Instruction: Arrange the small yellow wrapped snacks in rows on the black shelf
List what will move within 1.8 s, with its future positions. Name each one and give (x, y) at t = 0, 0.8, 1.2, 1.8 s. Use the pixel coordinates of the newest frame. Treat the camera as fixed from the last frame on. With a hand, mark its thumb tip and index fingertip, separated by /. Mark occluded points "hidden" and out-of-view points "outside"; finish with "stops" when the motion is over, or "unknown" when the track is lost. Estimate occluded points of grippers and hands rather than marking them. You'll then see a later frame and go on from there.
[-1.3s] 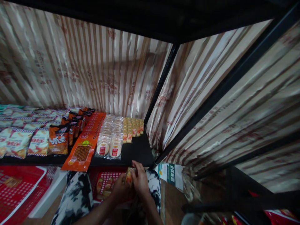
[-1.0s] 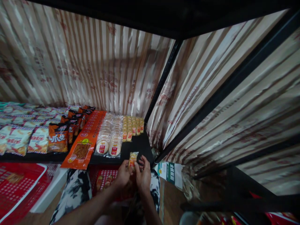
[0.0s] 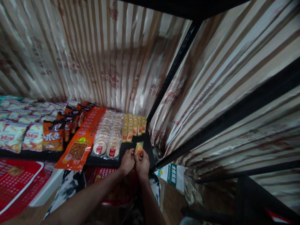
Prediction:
small yellow wrapped snack: (139, 149) (137, 135) (136, 134) hidden
left hand: (132, 155)/(135, 150) (132, 146)/(132, 139) stops
right hand: (137, 154)/(140, 149) (136, 138)/(140, 135) (135, 138)/(138, 134) unknown

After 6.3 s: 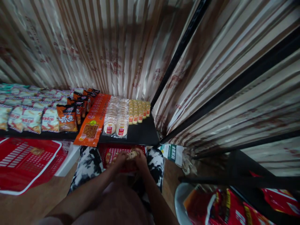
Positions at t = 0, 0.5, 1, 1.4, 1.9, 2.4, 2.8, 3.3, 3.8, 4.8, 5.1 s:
small yellow wrapped snack: (132, 154) (135, 153) (138, 149) (141, 145) (143, 140) (142, 137) (143, 136) (144, 137) (142, 136) (148, 118) (147, 116)
right hand: (136, 156)/(134, 149) (139, 155)/(138, 147) (143, 151)/(143, 143) (145, 145)/(147, 138) (147, 138)/(147, 135) (144, 139)/(145, 135) (144, 138)/(147, 134) (145, 137)/(151, 134) (145, 141)/(145, 133) (147, 121)/(150, 118) (146, 118)/(149, 116)

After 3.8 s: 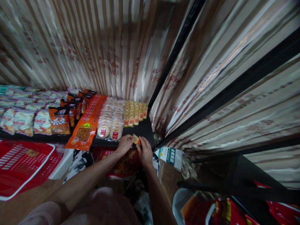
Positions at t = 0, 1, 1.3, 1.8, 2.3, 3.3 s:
small yellow wrapped snack: (136, 140) (144, 122) stops
left hand: (135, 138)/(135, 141) (137, 133)/(140, 124) (135, 133)/(137, 124) (137, 133)/(139, 126) (140, 133)/(141, 125) (140, 132)/(141, 126)
right hand: (139, 146)/(139, 137) (143, 123)/(146, 120) (142, 121)/(146, 118) stops

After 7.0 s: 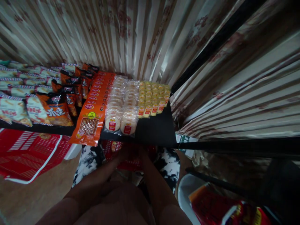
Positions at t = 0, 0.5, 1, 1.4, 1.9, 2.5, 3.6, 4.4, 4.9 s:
small yellow wrapped snack: hidden hidden hidden (133, 150) (136, 153) (144, 158) (151, 155) (156, 139) (162, 134)

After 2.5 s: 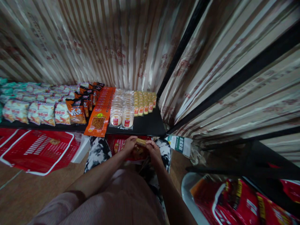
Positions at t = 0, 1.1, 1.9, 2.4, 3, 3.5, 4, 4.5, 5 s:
small yellow wrapped snack: (141, 142) (147, 138) (148, 127) (153, 124) (159, 114) (158, 108) (158, 105) stops
left hand: (136, 141)/(138, 138) (142, 137)/(141, 129) (148, 133)/(145, 128) (150, 131)/(150, 127) (150, 125)/(154, 119) (152, 120)/(153, 113) (152, 120)/(152, 114) stops
right hand: (146, 145)/(146, 144) (152, 143)/(150, 140) (150, 130)/(153, 128) (151, 127)/(154, 123) (158, 116)/(162, 112) (157, 111)/(161, 106) (157, 108)/(159, 106) (156, 107)/(157, 107) (157, 109)/(156, 107)

